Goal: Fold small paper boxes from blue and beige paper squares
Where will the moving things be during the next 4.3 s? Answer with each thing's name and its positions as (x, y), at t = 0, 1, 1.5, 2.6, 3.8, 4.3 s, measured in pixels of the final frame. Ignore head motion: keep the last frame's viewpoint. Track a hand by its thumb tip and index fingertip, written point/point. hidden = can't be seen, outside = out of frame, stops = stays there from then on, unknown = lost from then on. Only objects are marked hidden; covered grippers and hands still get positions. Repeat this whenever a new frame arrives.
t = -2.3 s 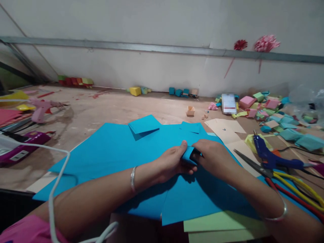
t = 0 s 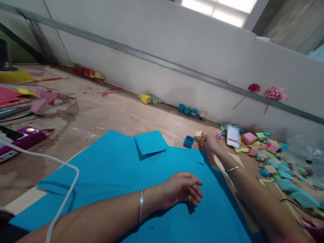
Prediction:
blue paper square: hidden hidden hidden (179, 152) (208, 186) (211, 176)
left hand: (200, 179)/(202, 185) (204, 194)/(202, 191) (211, 221)/(210, 223) (201, 191)/(202, 184) (202, 183)/(202, 181) (202, 183)/(199, 174)
right hand: (199, 138)/(201, 135) (197, 135)/(200, 133) (192, 146)/(189, 147) (198, 163)/(189, 157) (228, 189)/(220, 185) (226, 185)/(227, 185)

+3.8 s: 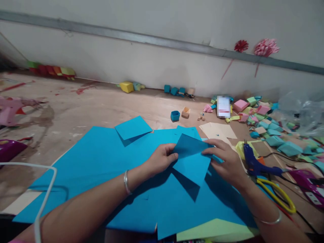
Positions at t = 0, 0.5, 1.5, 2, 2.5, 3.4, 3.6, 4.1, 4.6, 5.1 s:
blue paper square: (192, 158) (193, 148) (192, 141) (193, 145) (185, 163) (196, 167) (197, 166) (197, 163) (195, 161) (188, 162)
left hand: (184, 156)/(186, 155) (183, 156)/(181, 149) (180, 151)/(176, 142) (185, 155)/(181, 167) (186, 159)/(185, 159) (190, 173)/(188, 170) (190, 170)/(191, 166) (191, 170)/(188, 169) (185, 165)/(185, 169) (179, 167)/(181, 162)
right hand: (211, 156)/(203, 155) (210, 153)/(210, 153) (207, 148)/(209, 145) (206, 150)/(206, 145) (196, 166)/(199, 169) (203, 156)/(203, 160) (203, 154)/(203, 158) (205, 151)/(205, 155) (202, 151)/(204, 155) (195, 154)/(199, 158)

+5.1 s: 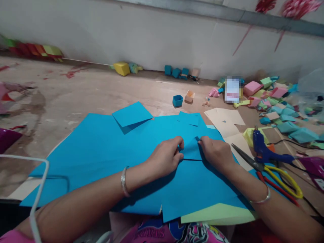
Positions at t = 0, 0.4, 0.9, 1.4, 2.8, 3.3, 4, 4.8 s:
blue paper square: (191, 149) (191, 150) (190, 149) (190, 149) (195, 150) (194, 152) (199, 150) (199, 147)
left hand: (182, 155)/(184, 150) (178, 155)/(180, 162) (197, 186)/(195, 160) (211, 192)/(199, 158) (193, 163)/(196, 165) (190, 158)/(200, 153) (187, 160)/(197, 151) (186, 158)/(197, 150)
right hand: (199, 142)/(202, 146) (198, 143)/(203, 148) (198, 140)/(202, 146) (198, 141)/(202, 145) (199, 140)/(201, 144) (199, 141)/(201, 144) (200, 175)/(189, 160) (214, 172)/(213, 159)

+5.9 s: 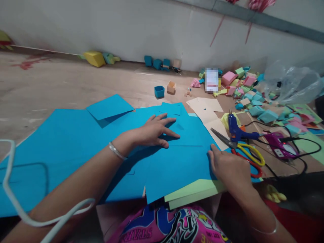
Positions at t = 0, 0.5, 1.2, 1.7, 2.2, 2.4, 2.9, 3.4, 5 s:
blue paper square: (181, 135) (179, 136) (177, 137) (181, 125) (170, 117) (169, 113) (173, 116) (173, 119) (170, 117)
left hand: (169, 147)/(178, 138) (169, 148)/(178, 138) (170, 148)/(175, 116) (180, 135)/(183, 116) (167, 113)/(167, 116) (167, 113)/(170, 116) (168, 125)/(162, 121) (167, 126)/(164, 121) (168, 119)/(166, 118)
right hand: (211, 152)/(212, 143) (202, 154)/(202, 142) (183, 132)/(181, 131) (192, 123)/(183, 124) (192, 122)/(183, 128) (193, 121)/(185, 126) (196, 120)/(188, 121) (195, 123)/(186, 124) (191, 120)/(185, 122)

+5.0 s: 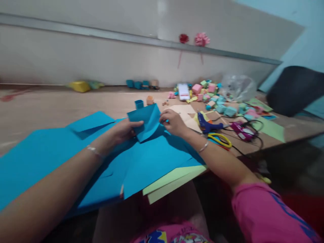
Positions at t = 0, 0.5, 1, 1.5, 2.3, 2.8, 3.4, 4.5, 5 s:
blue paper square: (146, 122) (145, 119) (144, 119) (143, 131) (145, 127) (145, 128) (148, 130) (159, 130) (158, 129)
right hand: (165, 122)/(160, 124) (164, 122)/(158, 124) (162, 121)/(160, 124) (160, 123)/(158, 125) (156, 126)/(158, 130) (156, 126)/(159, 131) (156, 126)/(160, 131) (162, 118)/(163, 122) (165, 117)/(165, 121)

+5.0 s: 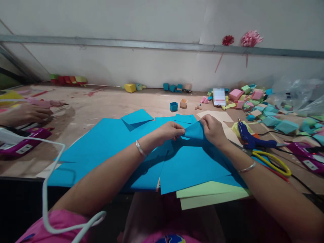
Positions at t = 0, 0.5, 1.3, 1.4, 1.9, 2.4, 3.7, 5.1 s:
blue paper square: (194, 132) (191, 134) (188, 136) (188, 136) (188, 137) (189, 138) (186, 138) (197, 139)
left hand: (188, 133)/(185, 137) (184, 135)/(185, 132) (179, 142)/(181, 139) (179, 142)/(181, 139) (179, 142)/(181, 139) (177, 142)/(187, 141) (172, 149)/(177, 150) (186, 144)/(193, 143)
right hand: (202, 120)/(202, 124) (199, 123)/(197, 126) (194, 128)/(194, 130) (194, 128)/(194, 129) (195, 128)/(195, 130) (193, 130)/(195, 131) (193, 130)/(194, 131) (202, 129)/(197, 130)

